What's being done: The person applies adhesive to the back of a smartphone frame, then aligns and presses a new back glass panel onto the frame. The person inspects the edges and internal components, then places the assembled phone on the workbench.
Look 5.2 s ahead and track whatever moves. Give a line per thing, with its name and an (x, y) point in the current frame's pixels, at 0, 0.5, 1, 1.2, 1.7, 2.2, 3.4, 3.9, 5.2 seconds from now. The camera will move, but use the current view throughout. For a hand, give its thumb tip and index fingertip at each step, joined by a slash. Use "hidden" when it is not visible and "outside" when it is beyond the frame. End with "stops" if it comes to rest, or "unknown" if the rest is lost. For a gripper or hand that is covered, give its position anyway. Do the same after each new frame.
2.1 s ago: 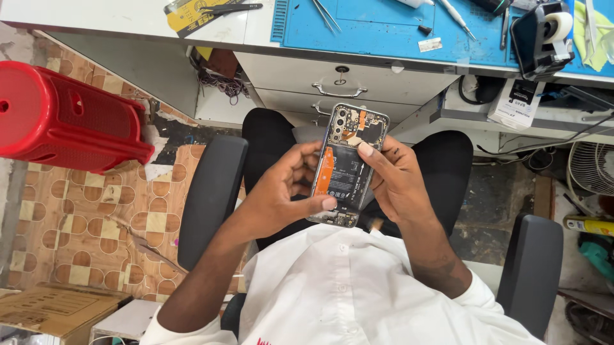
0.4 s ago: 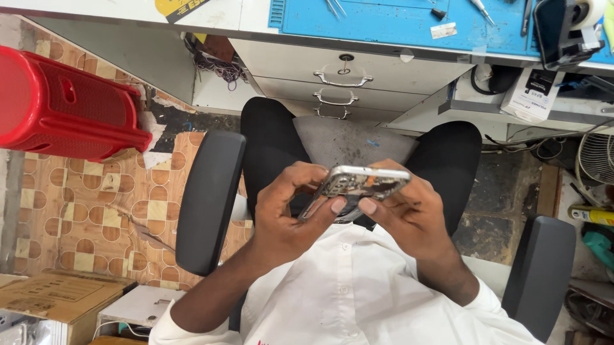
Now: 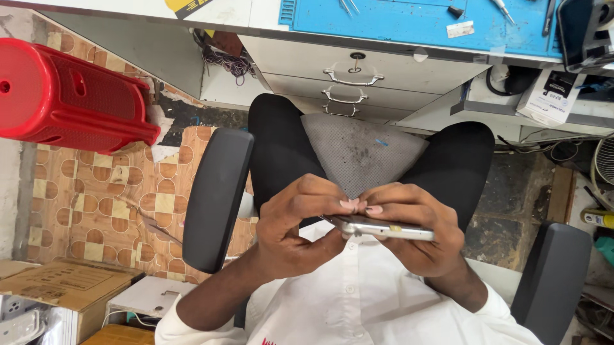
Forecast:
smartphone with exposed back and film-covered screen: (378, 227) (378, 230) (365, 205) (360, 200) (349, 184) (343, 185) (353, 192) (353, 191) (358, 196)
left hand: (352, 226)/(345, 202) (349, 226)/(346, 205) (349, 213)/(342, 195) (351, 207)/(343, 189) (338, 176)/(336, 165) (332, 174)/(336, 159) (342, 189)/(338, 176) (345, 189)/(339, 173) (377, 208)/(370, 185)
right hand: (371, 230)/(376, 206) (370, 232)/(377, 207) (366, 217)/(370, 196) (367, 215)/(370, 192) (361, 188)/(355, 166) (355, 187)/(349, 166) (363, 204)/(358, 182) (362, 201)/(358, 175) (381, 215)/(397, 189)

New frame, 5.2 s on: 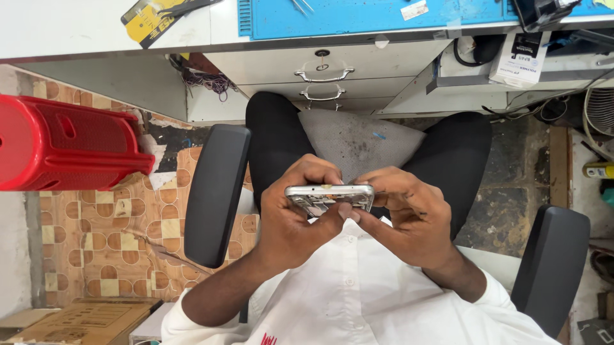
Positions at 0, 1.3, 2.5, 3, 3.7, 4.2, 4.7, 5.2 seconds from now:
smartphone with exposed back and film-covered screen: (330, 199) (328, 217) (335, 196) (335, 199) (326, 192) (342, 207) (355, 218) (320, 193)
left hand: (349, 209)/(339, 188) (355, 228)/(341, 206) (353, 204)/(339, 179) (354, 206)/(337, 183) (335, 196)/(328, 168) (346, 212)/(336, 189) (360, 229)/(345, 198) (327, 198)/(320, 170)
right hand: (356, 214)/(367, 187) (352, 233)/(366, 209) (372, 200)/(369, 183) (372, 200)/(365, 181) (360, 207)/(372, 178) (355, 205)/(365, 202) (367, 205)/(379, 203) (360, 211)/(363, 177)

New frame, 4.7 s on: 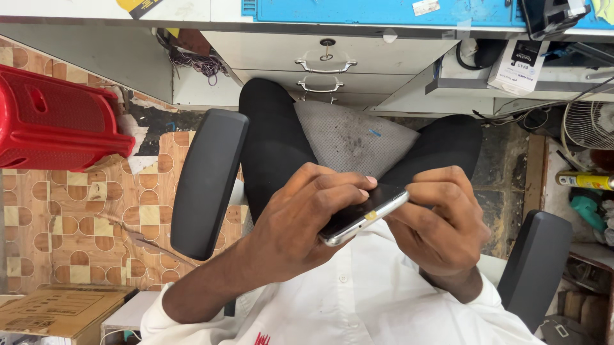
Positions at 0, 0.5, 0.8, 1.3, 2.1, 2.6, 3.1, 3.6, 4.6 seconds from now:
smartphone with exposed back and film-covered screen: (364, 214) (327, 188) (317, 182) (305, 180) (324, 265) (322, 273) (312, 252) (310, 233) (305, 204)
left hand: (368, 226)/(360, 193) (336, 192)/(328, 164) (320, 171)/(317, 149) (309, 186)/(303, 155) (338, 277)/(317, 250) (341, 288)/(316, 261) (326, 266)/(309, 241) (327, 254)/(309, 227) (318, 223)/(304, 185)
right hand: (374, 201)/(389, 200) (368, 207)/(371, 173) (351, 203)/(342, 194) (335, 201)/(332, 184) (335, 252)/(336, 221) (329, 254)/(332, 227) (326, 245)/(331, 222) (329, 240)/(332, 216) (332, 222)/(331, 202)

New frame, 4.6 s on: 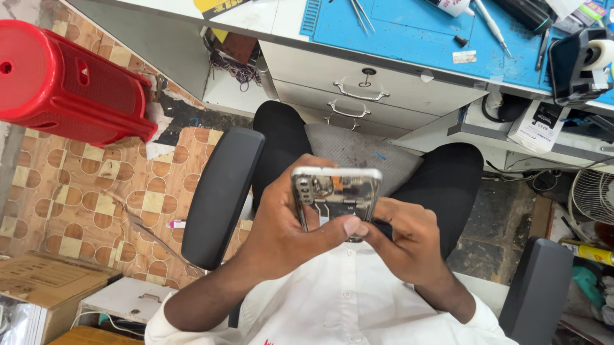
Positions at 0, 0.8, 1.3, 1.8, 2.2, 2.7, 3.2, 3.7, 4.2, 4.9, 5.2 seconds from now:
smartphone with exposed back and film-covered screen: (336, 203) (330, 195) (330, 195) (327, 197) (331, 196) (327, 196) (328, 195) (340, 189) (339, 188) (351, 207) (368, 220)
left hand: (351, 220)/(342, 183) (345, 192)/(337, 179) (346, 194)/(336, 177) (348, 200)/(336, 177) (348, 203)/(338, 171) (341, 199)/(333, 177) (341, 197)/(332, 176) (335, 196)/(335, 166) (326, 183)/(334, 169) (311, 178)/(339, 143) (339, 198)/(358, 154)
right hand: (354, 226)/(356, 207) (354, 218)/(353, 204) (352, 218)/(351, 203) (349, 221)/(349, 203) (351, 220)/(351, 203) (347, 220)/(350, 205) (350, 219)/(351, 203) (361, 214)/(356, 196) (359, 214)/(356, 196) (380, 204)/(362, 203) (377, 208)/(353, 221)

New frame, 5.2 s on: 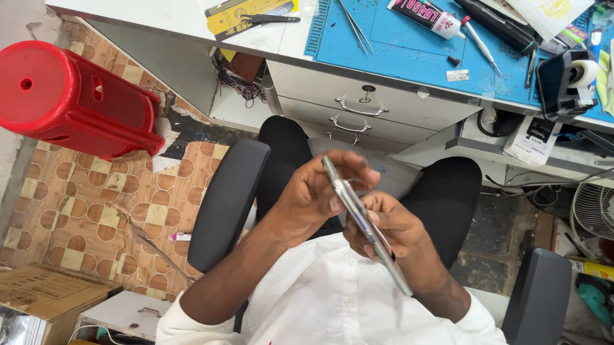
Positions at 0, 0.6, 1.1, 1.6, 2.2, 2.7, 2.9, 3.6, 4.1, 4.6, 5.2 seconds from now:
smartphone with exposed back and film-covered screen: (366, 224) (361, 217) (357, 217) (358, 222) (359, 228) (360, 229) (359, 229) (355, 209) (338, 195) (347, 197) (347, 194)
left hand: (339, 202)/(357, 162) (357, 204)/(359, 189) (358, 206)/(360, 196) (364, 213)/(361, 204) (364, 216)/(365, 198) (363, 217)/(365, 199) (362, 217)/(363, 197) (355, 206)/(350, 202) (336, 189)/(333, 182) (341, 182)/(341, 180) (340, 179)/(337, 178)
right hand: (376, 214)/(353, 226) (365, 206)/(344, 204) (397, 188)/(400, 163) (366, 197)/(377, 188) (362, 216)/(375, 213) (362, 218)/(375, 216) (362, 220)/(374, 217) (375, 219)/(377, 194) (361, 217)/(347, 195) (389, 184)/(328, 192) (384, 185)/(333, 190)

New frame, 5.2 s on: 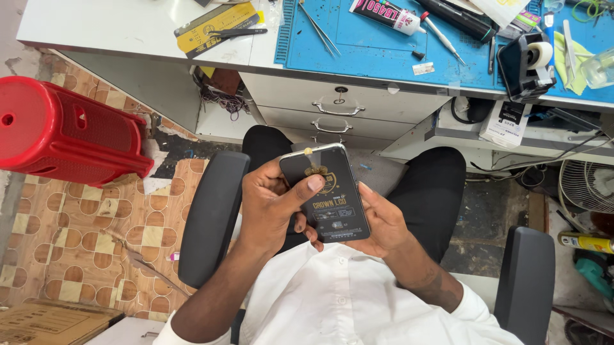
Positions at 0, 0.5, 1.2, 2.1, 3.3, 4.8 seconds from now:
right hand: (362, 181)/(313, 191) (377, 184)/(313, 197) (371, 186)/(316, 197) (365, 183)/(316, 191) (365, 186)/(316, 197) (389, 181)/(306, 199)

